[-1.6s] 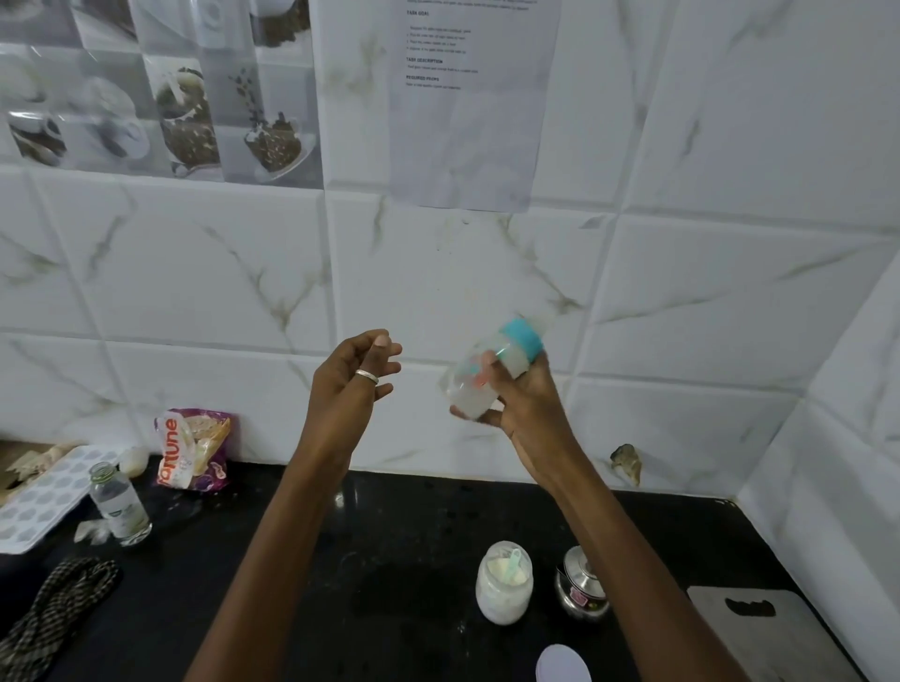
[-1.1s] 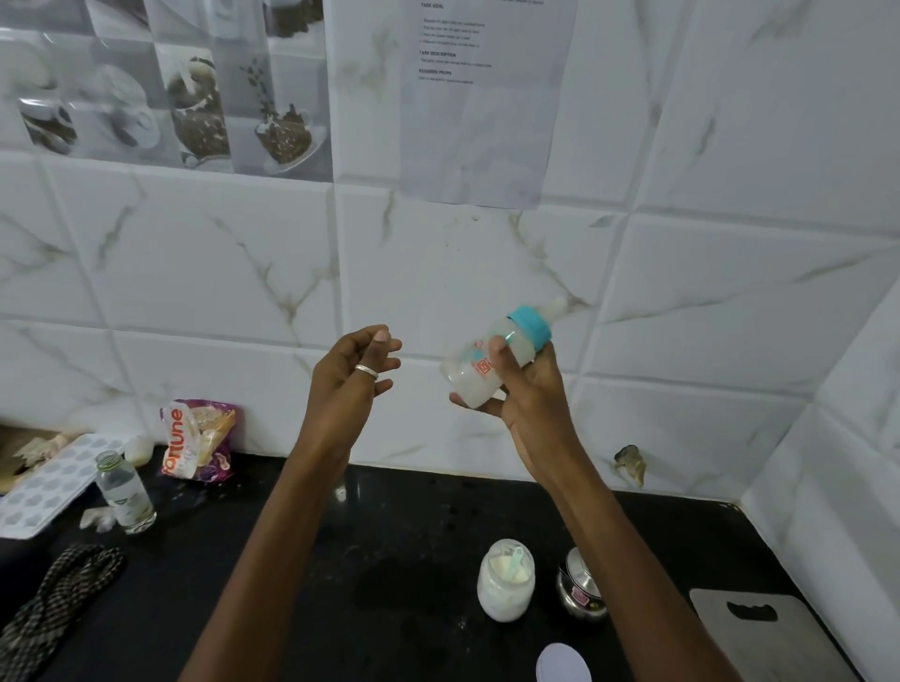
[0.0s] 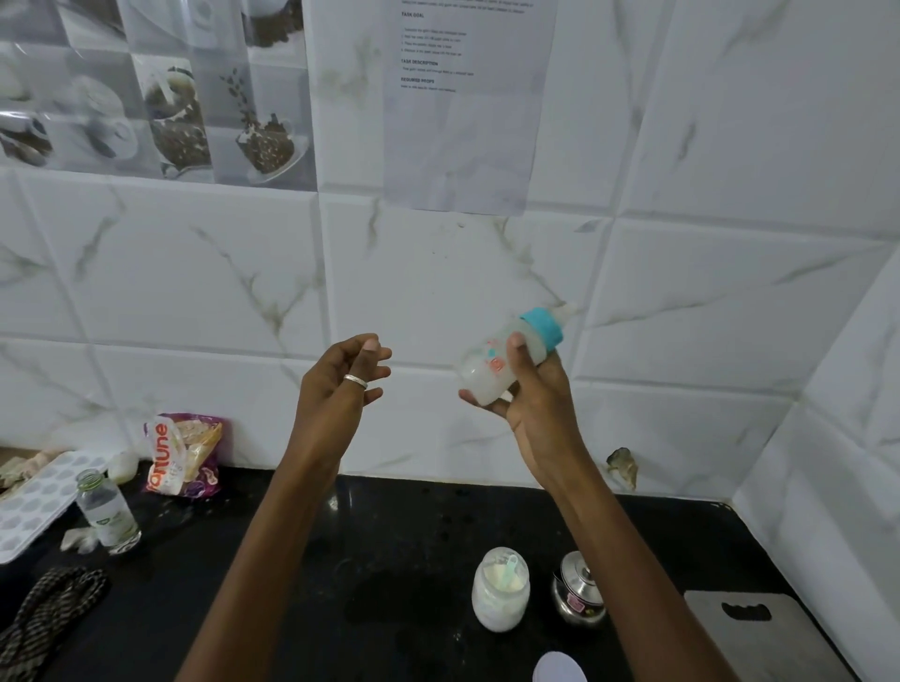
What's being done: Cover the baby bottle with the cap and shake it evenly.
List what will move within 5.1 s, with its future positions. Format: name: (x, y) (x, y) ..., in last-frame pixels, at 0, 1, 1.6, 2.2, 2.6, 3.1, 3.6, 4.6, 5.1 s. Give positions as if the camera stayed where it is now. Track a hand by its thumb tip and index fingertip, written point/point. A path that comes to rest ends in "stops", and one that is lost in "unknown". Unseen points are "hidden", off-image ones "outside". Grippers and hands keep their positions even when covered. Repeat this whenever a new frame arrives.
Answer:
baby bottle with blue collar: (510, 356) (489, 372) (496, 366) (475, 375) (488, 361) (485, 367) (485, 370) (480, 379) (473, 389)
right hand: (502, 339)/(502, 327) (488, 350)/(490, 338) (486, 352)/(497, 335) (473, 359)/(483, 333) (482, 341)/(489, 326) (484, 352)/(493, 323) (477, 348)/(492, 326) (474, 352)/(485, 335) (470, 372)/(480, 345)

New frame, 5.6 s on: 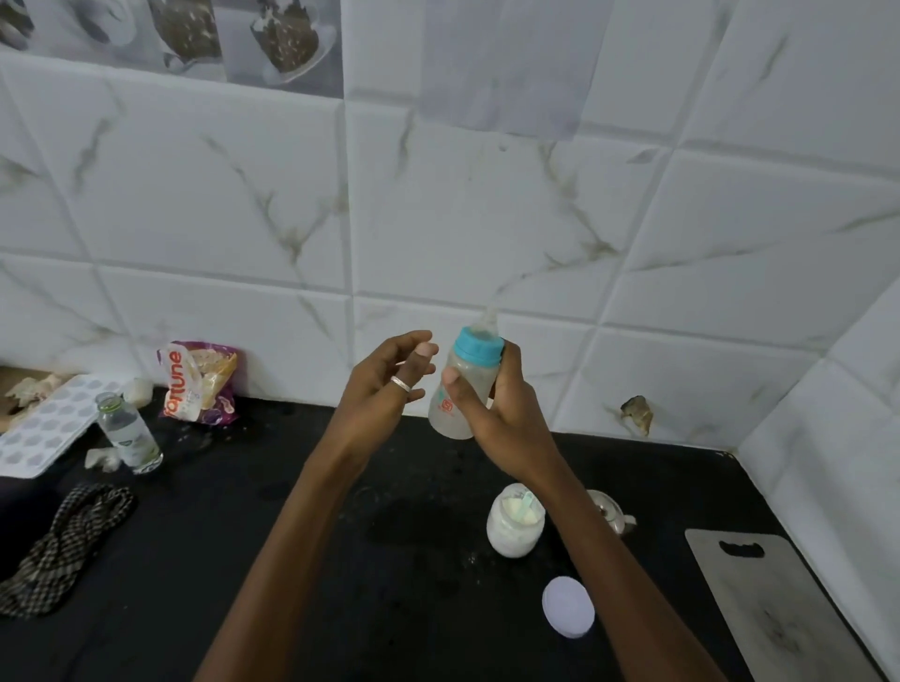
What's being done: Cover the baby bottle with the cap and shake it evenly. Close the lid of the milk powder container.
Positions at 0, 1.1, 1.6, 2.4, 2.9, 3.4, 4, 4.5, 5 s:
baby bottle with blue collar: (465, 381) (444, 466) (440, 508) (440, 512) stops
clear jar of milk powder: (515, 520) (515, 520) (515, 520) (515, 520) (515, 520) (515, 520) (515, 520) (517, 517) (522, 496)
round lavender jar lid: (568, 606) (568, 606) (568, 606) (568, 606) (568, 606) (568, 606) (563, 602) (572, 585) (590, 543)
left hand: (426, 346)/(431, 331) (448, 486)/(441, 445) (439, 532)/(434, 492) (444, 539)/(417, 493) (449, 581)/(418, 536) (502, 618)/(469, 569) (535, 581)/(480, 515) (546, 564)/(491, 504) (549, 532)/(505, 482)
right hand: (447, 370)/(472, 341) (433, 482)/(444, 446) (435, 525)/(436, 493) (441, 535)/(460, 495) (475, 575)/(485, 539) (558, 607)/(571, 563) (554, 628)/(560, 567) (560, 610)/(572, 555) (572, 567)/(591, 515)

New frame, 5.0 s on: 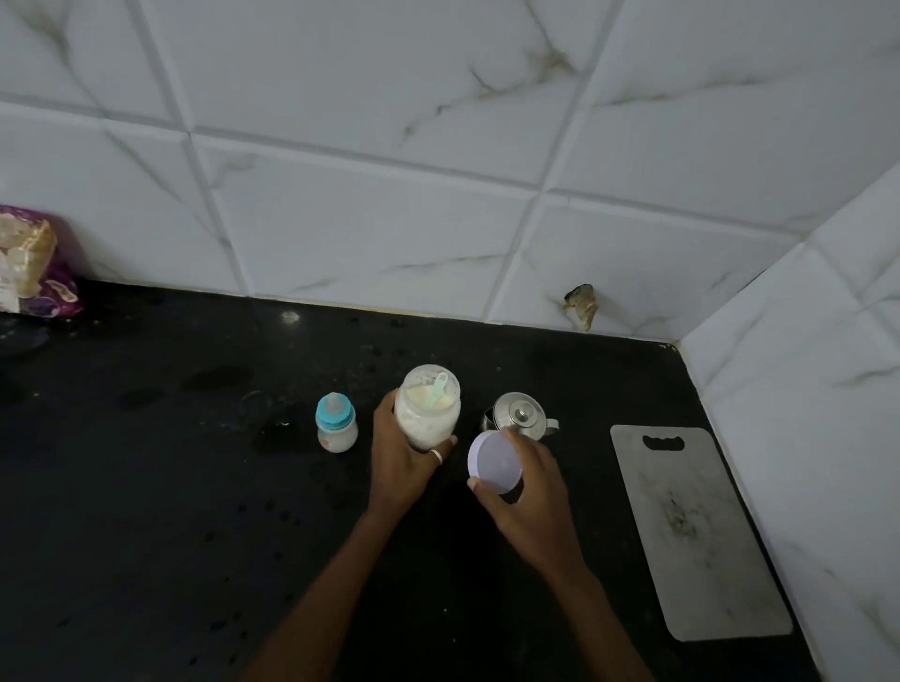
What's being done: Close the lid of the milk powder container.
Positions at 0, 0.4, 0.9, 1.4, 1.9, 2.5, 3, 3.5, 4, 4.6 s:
clear jar of milk powder: (427, 406) (428, 338) (384, 310) (377, 305) (380, 315) (374, 313) (369, 311) (376, 328) (375, 283) (384, 254)
round lavender jar lid: (495, 461) (519, 370) (407, 200) (392, 229) (397, 240) (376, 243) (379, 234) (385, 256) (399, 195) (408, 165)
left hand: (457, 443)/(410, 390) (466, 386)/(416, 305) (432, 365)/(346, 265) (424, 358)/(339, 257) (426, 358)/(346, 267) (385, 361)/(338, 293) (409, 375)/(345, 254) (394, 401)/(369, 273) (417, 352)/(370, 215) (437, 315)/(334, 171)
right hand: (474, 484)/(504, 427) (498, 395)/(530, 327) (432, 253)/(371, 139) (443, 270)/(333, 199) (331, 227)/(394, 203) (402, 292)/(295, 211) (321, 205)/(327, 126) (376, 291)/(309, 207) (368, 234)/(320, 103) (338, 80)/(376, 88)

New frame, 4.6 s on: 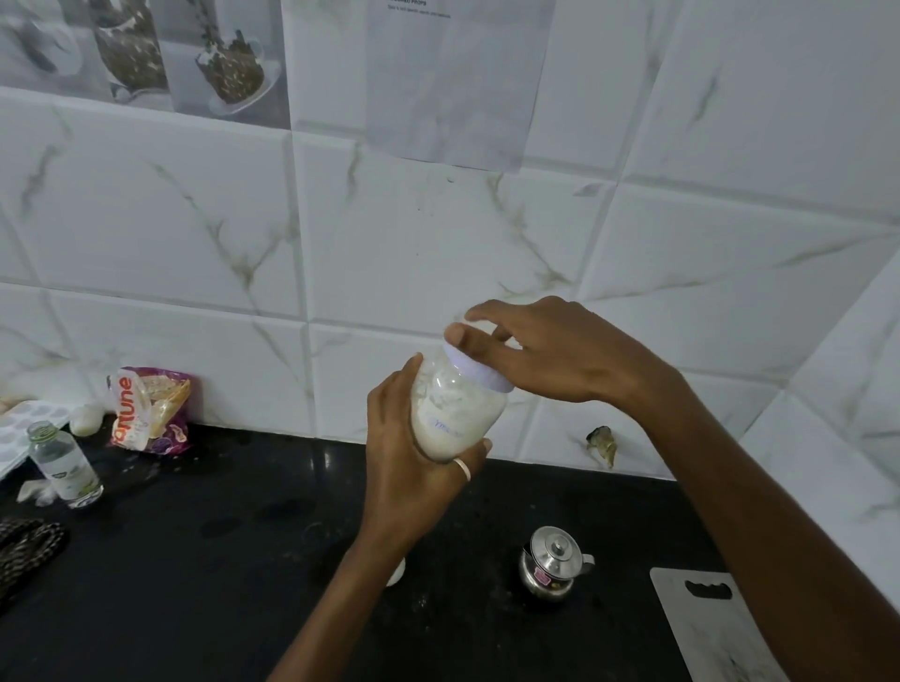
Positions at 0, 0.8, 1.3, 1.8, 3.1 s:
clear jar of milk powder: (458, 404) (462, 406) (467, 394) (465, 405) (478, 525)
round lavender jar lid: (480, 360) (484, 349) (482, 332) (476, 343) (482, 499)
left hand: (489, 442)/(432, 358) (496, 451)/(445, 361) (499, 445)/(451, 359) (518, 443)/(459, 387) (470, 565)/(458, 498)
right hand: (456, 333)/(456, 317) (456, 378)/(442, 319) (449, 357)/(453, 296) (435, 362)/(462, 298) (473, 550)/(491, 487)

